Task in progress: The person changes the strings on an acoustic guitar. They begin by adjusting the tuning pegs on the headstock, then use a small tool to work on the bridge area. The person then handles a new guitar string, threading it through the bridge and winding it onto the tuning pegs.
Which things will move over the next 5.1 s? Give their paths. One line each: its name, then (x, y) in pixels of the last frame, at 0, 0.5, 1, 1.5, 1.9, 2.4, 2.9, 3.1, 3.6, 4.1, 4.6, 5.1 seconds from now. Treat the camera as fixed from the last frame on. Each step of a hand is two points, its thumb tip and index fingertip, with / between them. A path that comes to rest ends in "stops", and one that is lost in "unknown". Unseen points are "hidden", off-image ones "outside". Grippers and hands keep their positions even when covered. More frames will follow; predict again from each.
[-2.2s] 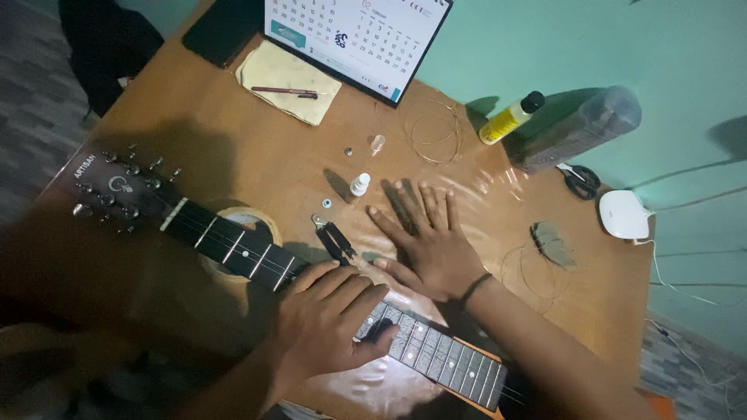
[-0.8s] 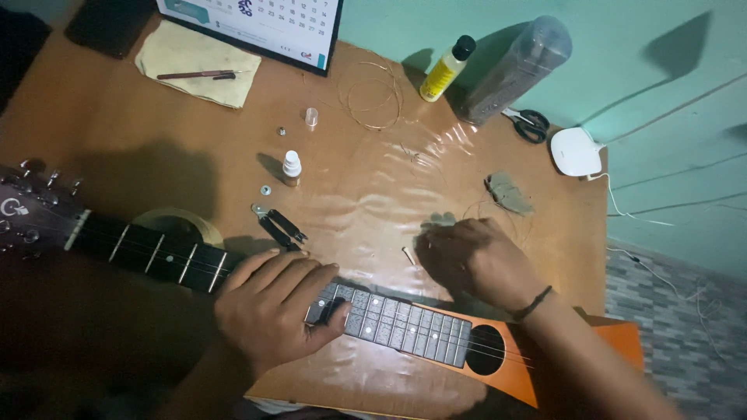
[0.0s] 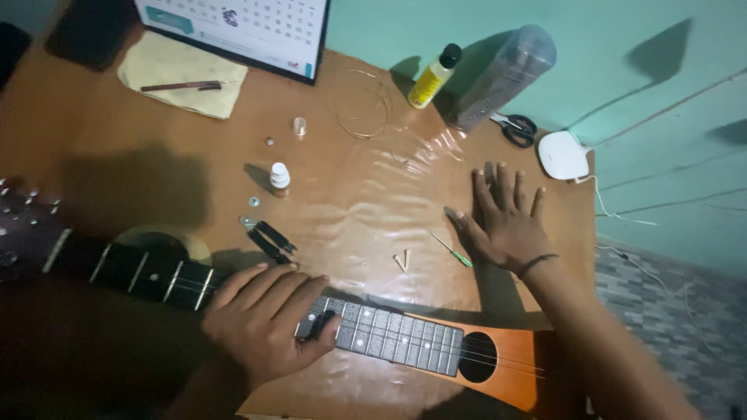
orange travel guitar: (420, 344) (421, 346) (426, 347) (426, 348) (423, 343) (420, 342) (402, 355) (384, 384) (361, 384) (382, 380) (397, 379) (407, 365)
left hand: (338, 316)/(324, 283) (339, 321)/(326, 284) (340, 319)/(326, 286) (338, 316)/(325, 286) (340, 315)/(326, 283) (338, 313)/(324, 283) (330, 315)/(319, 288) (280, 350)/(284, 317) outside outside outside outside
right hand: (456, 214)/(476, 169) (390, 200)/(426, 152) (426, 181)/(471, 145) (453, 167)/(485, 139) (386, 189)/(406, 145) (381, 219)/(416, 169) (373, 215)/(382, 170) (302, 323)/(287, 290) (162, 311)/(160, 282) (124, 282)/(151, 273) (146, 284)/(152, 270) (180, 282)/(156, 267)

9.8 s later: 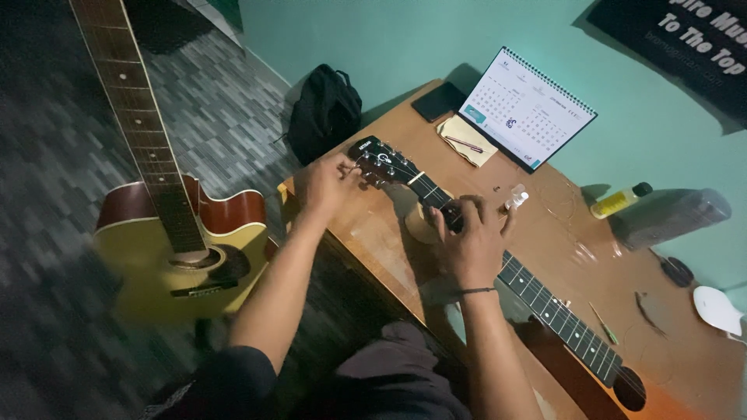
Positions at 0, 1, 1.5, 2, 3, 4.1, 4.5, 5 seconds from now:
left hand: (360, 177)/(357, 169) (357, 161)/(356, 175) (358, 174)/(352, 173) (357, 174)/(355, 171) (364, 160)/(362, 159) stops
right hand: (436, 209)/(452, 207) (435, 215)/(449, 195) (435, 212)/(451, 194) (429, 205)/(448, 193) (377, 151)/(384, 154) stops

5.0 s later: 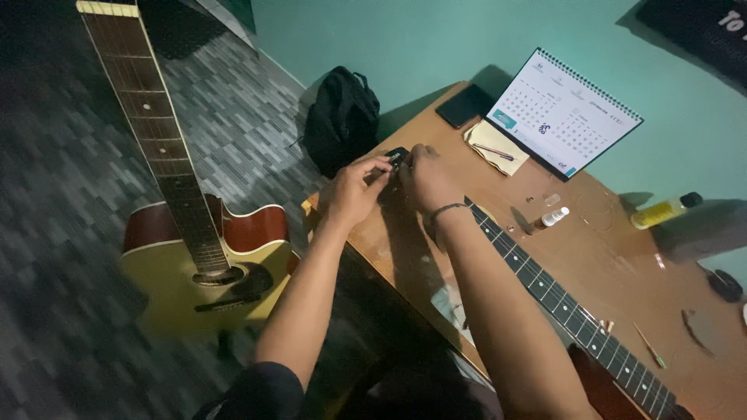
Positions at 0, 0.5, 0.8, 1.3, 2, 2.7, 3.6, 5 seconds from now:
small green-handled tool: (651, 348) (651, 348) (651, 348) (651, 348) (651, 348) (651, 348) hidden outside
left hand: (387, 175)/(389, 173) (385, 175)/(387, 172) (383, 172)/(386, 169) (392, 170)/(393, 167) (398, 247)/(406, 245) (619, 364)/(609, 316) outside outside
right hand: (403, 168)/(409, 167) (401, 169)/(410, 163) (407, 167)/(415, 163) (442, 152)/(454, 146) (503, 314)/(512, 233) outside (666, 354)/(661, 345) outside

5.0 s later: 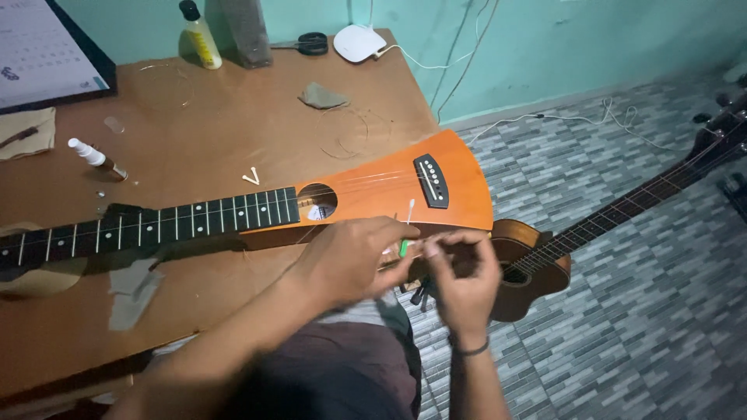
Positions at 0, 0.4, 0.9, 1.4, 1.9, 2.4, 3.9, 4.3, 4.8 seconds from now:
small green-handled tool: (406, 237) (408, 224) (411, 210) (413, 197) (420, 192) (422, 190) (419, 161) (413, 156) (400, 163)
guitar string: (306, 237) (295, 240) (294, 239) (296, 239) (299, 239) (294, 237) (276, 237) (270, 237) hidden
left hand: (405, 256)/(415, 233) (417, 214)/(427, 204) (422, 208)/(428, 195) (421, 200)/(420, 188) (426, 202)/(413, 201) (419, 200)/(410, 198) (416, 175)/(404, 179) (416, 168)/(402, 172) (411, 174)/(390, 179)
right hand: (430, 240)/(450, 237) (457, 196)/(458, 188) (447, 202)/(445, 189) (435, 205)/(435, 185) (436, 203)/(437, 185) (435, 202)/(435, 182) (443, 178)/(440, 169) (449, 183)/(443, 172) (451, 172)/(443, 172)

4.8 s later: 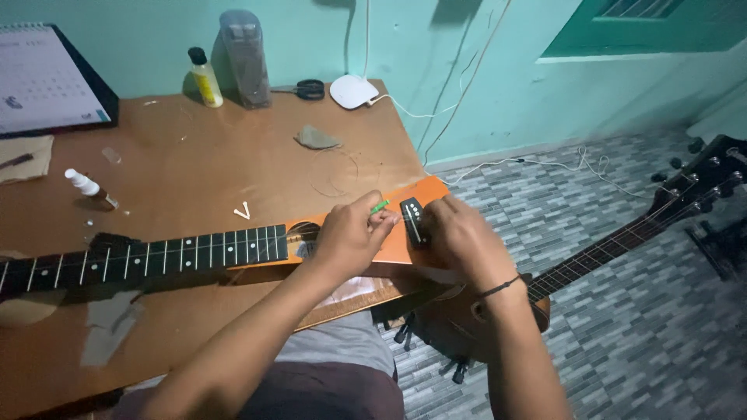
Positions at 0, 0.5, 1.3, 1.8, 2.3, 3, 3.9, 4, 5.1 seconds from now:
small green-handled tool: (384, 204) (332, 222) (247, 193) (225, 165) (246, 133) (245, 159) hidden hidden (42, 181)
guitar string: hidden hidden (276, 266) (251, 246) (265, 223) (260, 227) (269, 230) (273, 233) hidden
white bridge pin: (240, 215) (240, 215) (240, 215) (240, 215) (240, 215) (254, 182) hidden hidden (30, 152)
left hand: (392, 220)/(373, 224) (345, 235)/(323, 250) (243, 270)/(229, 269) (221, 274)/(235, 265) (223, 274)/(245, 257) (222, 268)/(243, 257) (227, 286)/(248, 255) (230, 290)/(252, 259) outside/(26, 279)
right hand: (429, 219)/(423, 219) (394, 248)/(395, 238) (264, 180)/(272, 177) (234, 157)/(238, 163) (250, 126)/(250, 129) (254, 185)/(272, 177) (250, 152)/(268, 152) (249, 147)/(269, 149) (136, 339)/(138, 333)

